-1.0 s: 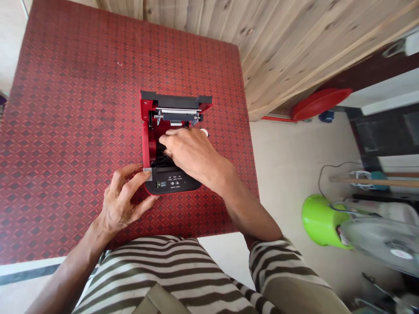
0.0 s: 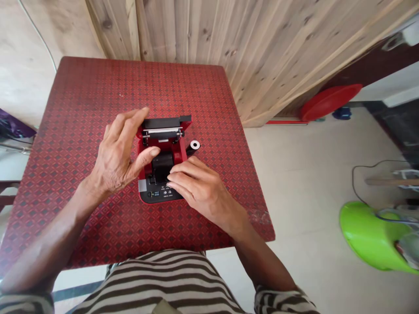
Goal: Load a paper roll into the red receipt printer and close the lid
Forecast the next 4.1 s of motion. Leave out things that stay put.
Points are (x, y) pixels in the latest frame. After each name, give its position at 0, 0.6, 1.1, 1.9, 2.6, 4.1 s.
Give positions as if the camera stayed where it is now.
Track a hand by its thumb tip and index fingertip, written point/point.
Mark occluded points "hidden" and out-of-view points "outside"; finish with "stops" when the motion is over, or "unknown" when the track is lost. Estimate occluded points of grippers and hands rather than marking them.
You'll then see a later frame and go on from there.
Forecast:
black paper roll with white core: (162, 163) hidden hidden hidden (163, 163) (197, 182)
left hand: (157, 152)/(149, 108) (168, 202)/(163, 171) (167, 200)/(163, 173) (154, 200)/(144, 183) (155, 201)/(144, 182) (154, 200)/(144, 179)
right hand: (171, 180)/(170, 185) (172, 187)/(169, 181) (208, 153)/(201, 155) (199, 155)/(194, 155) (202, 154)/(198, 155) (195, 188)/(190, 180)

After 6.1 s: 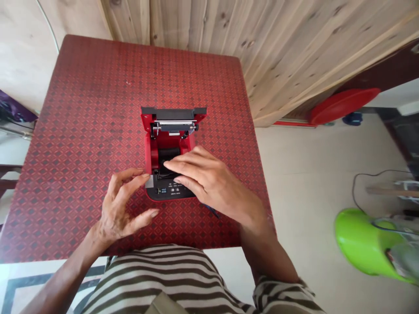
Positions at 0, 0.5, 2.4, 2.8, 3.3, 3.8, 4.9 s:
black paper roll with white core: (168, 158) (171, 160) hidden hidden (173, 161) (163, 155) (200, 148)
left hand: (157, 206)/(148, 176) (151, 113)/(151, 91) (160, 205)/(153, 181) (161, 203)/(151, 181) (160, 200)/(150, 180) (156, 199)/(149, 179) (157, 196)/(152, 176)
right hand: (175, 178)/(162, 169) (184, 174)/(171, 180) outside/(226, 262) (263, 227)/(250, 221) (211, 181)/(206, 189) (167, 149)/(159, 151) (203, 160)/(204, 148)

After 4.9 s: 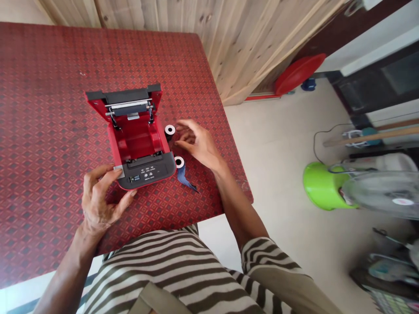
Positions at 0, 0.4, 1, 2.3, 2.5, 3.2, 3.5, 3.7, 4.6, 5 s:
red receipt printer with black lid: (136, 141) (136, 141) (136, 141) (136, 141) (138, 145) (141, 147) (142, 149) (142, 149) (142, 146) (137, 139)
black paper roll with white core: (179, 164) (178, 160) (123, 147) (127, 145) (133, 146) hidden hidden hidden hidden (139, 146)
left hand: (135, 188)/(119, 168) (135, 188)/(119, 167) (135, 191)/(121, 170) (107, 107)/(81, 59) (110, 124)/(120, 103) (149, 196)/(139, 152) (145, 193)/(128, 157) (136, 191)/(125, 174) (137, 189)/(121, 170) (135, 188)/(120, 169)
right hand: (176, 144)/(175, 132) (179, 167)/(175, 160) (144, 143)/(137, 147) (148, 160)/(144, 170) (155, 161)/(146, 171) (156, 171)/(142, 169) (196, 138)/(191, 139) (190, 140)/(187, 145) (187, 142)/(185, 145) (167, 139)/(161, 142)

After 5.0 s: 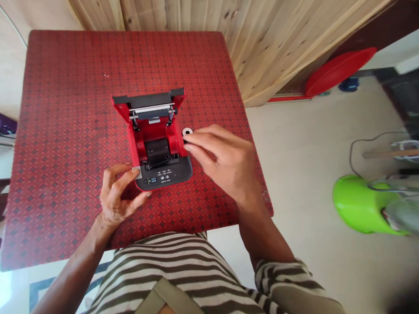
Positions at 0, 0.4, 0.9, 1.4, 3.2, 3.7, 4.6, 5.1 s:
black paper roll with white core: (157, 149) (150, 147) (213, 160) (196, 170) (195, 173) stops
black paper roll with white core: (187, 133) (187, 133) (187, 133) (187, 133) hidden (156, 149) (157, 152) hidden
left hand: (150, 189)/(138, 171) (149, 189)/(137, 171) (150, 189)/(137, 169) (150, 188)/(138, 168) (150, 191)/(138, 168) (150, 193)/(138, 168) (136, 135)/(148, 108) (166, 195)/(162, 156)
right hand: (186, 144)/(180, 146) (155, 145)/(152, 147) (203, 173)/(204, 155) (197, 177)/(192, 163) unknown

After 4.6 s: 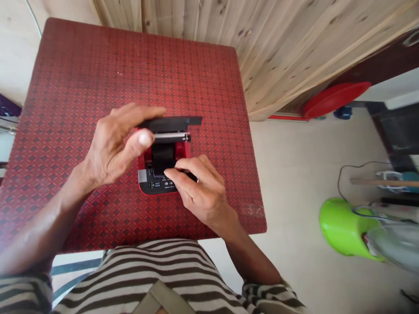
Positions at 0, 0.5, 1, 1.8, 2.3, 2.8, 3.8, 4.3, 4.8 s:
black paper roll with white core: (199, 181) (199, 181) (199, 181) (199, 181) (199, 181) (199, 181) (199, 181) (210, 188) (158, 151)
black paper roll with white core: (163, 155) hidden hidden hidden (163, 151) (157, 150) (199, 139) stops
left hand: (152, 140)/(163, 112) (167, 199)/(169, 161) (157, 198)/(149, 170) (153, 194)/(143, 173) (152, 192)/(142, 173) (150, 191)/(140, 170) (152, 192)/(141, 170) stops
right hand: (177, 172)/(166, 175) (177, 178)/(165, 175) (204, 149)/(199, 151) (203, 149)/(198, 151) (195, 147)/(190, 147) (161, 143)/(154, 147) (205, 156)/(206, 143) (200, 191)/(200, 180) (165, 148)/(160, 151)

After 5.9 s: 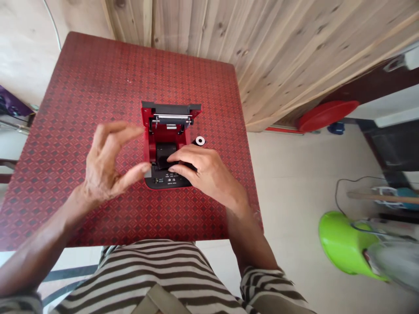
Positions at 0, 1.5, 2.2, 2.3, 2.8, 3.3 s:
left hand: (151, 164)/(144, 126) (159, 191)/(154, 165) (156, 187)/(149, 169) (156, 189)/(149, 171) (155, 188)/(149, 166) (159, 189)/(152, 162)
right hand: (169, 165)/(165, 164) (201, 170)/(191, 172) (202, 174)/(189, 175) (202, 174)/(189, 174) (172, 148)/(165, 150) (171, 147)/(163, 145)

